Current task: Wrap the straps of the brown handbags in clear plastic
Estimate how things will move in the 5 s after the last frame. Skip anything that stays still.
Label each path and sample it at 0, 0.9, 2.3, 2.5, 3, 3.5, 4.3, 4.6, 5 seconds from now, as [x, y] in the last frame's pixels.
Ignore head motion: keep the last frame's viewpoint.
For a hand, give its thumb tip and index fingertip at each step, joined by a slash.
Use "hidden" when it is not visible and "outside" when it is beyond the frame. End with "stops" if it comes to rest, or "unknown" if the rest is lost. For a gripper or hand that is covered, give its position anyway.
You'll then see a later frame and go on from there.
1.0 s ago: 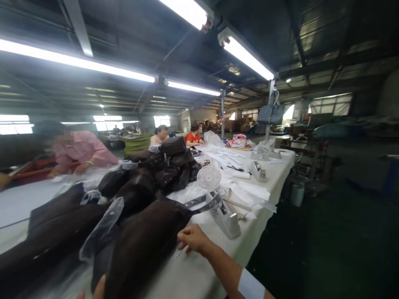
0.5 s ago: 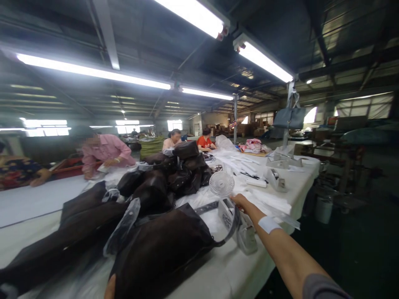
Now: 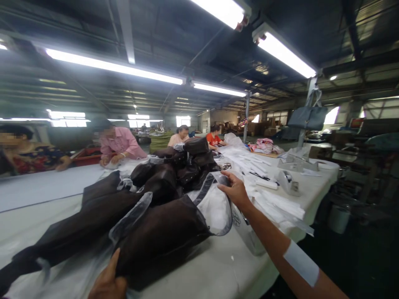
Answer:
brown handbag with plastic-wrapped strap: [161, 237] [157, 242] [157, 245] [155, 241] [162, 234] stops
left hand: [117, 273]/[117, 251] outside outside outside [149, 294]/[149, 282] outside/[161, 293] outside/[144, 285] [139, 297]/outside outside/[160, 287]
right hand: [219, 187]/[221, 174] outside/[182, 282] outside [166, 298]/[154, 282] [165, 280]/[160, 262] [159, 281]/[158, 284] [150, 298]/[152, 282] outside/[150, 284] [161, 275]/[161, 278]

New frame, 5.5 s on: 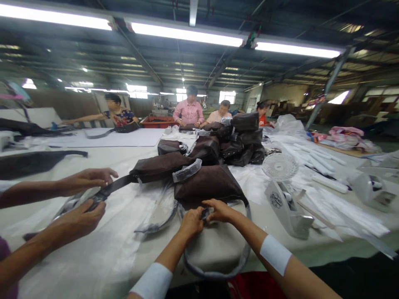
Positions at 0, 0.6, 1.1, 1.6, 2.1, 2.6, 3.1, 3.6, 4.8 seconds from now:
left hand: [201, 220]/[204, 212] [200, 212]/[202, 213] [202, 214]/[203, 214] [199, 210]/[202, 209] [202, 210]/[203, 210] [210, 218]/[206, 207] unknown
right hand: [208, 221]/[203, 210] [208, 227]/[204, 208] [204, 229]/[206, 211] [204, 220]/[207, 210] [207, 209]/[209, 203] [211, 208]/[212, 209] [211, 216]/[211, 211] [202, 208]/[205, 208] [198, 210]/[199, 210]

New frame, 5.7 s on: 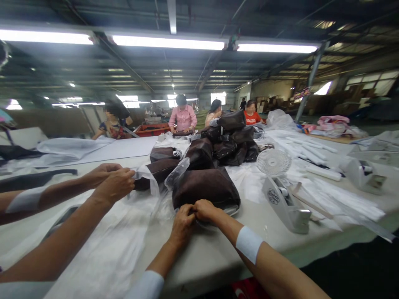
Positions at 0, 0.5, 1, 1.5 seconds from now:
right hand: [196, 214]/[194, 214] [197, 218]/[197, 217] [201, 222]/[197, 219] [225, 215]/[224, 216]

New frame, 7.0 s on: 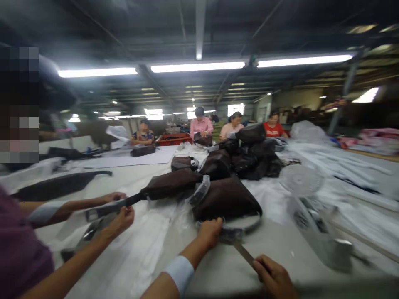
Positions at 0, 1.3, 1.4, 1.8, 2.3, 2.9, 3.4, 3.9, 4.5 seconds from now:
left hand: [222, 237]/[225, 229] [231, 221]/[222, 207] [230, 223]/[221, 213] [225, 229]/[223, 228] [218, 234]/[219, 232] [215, 231]/[217, 230] [214, 229]/[218, 227] [216, 229]/[220, 225] unknown

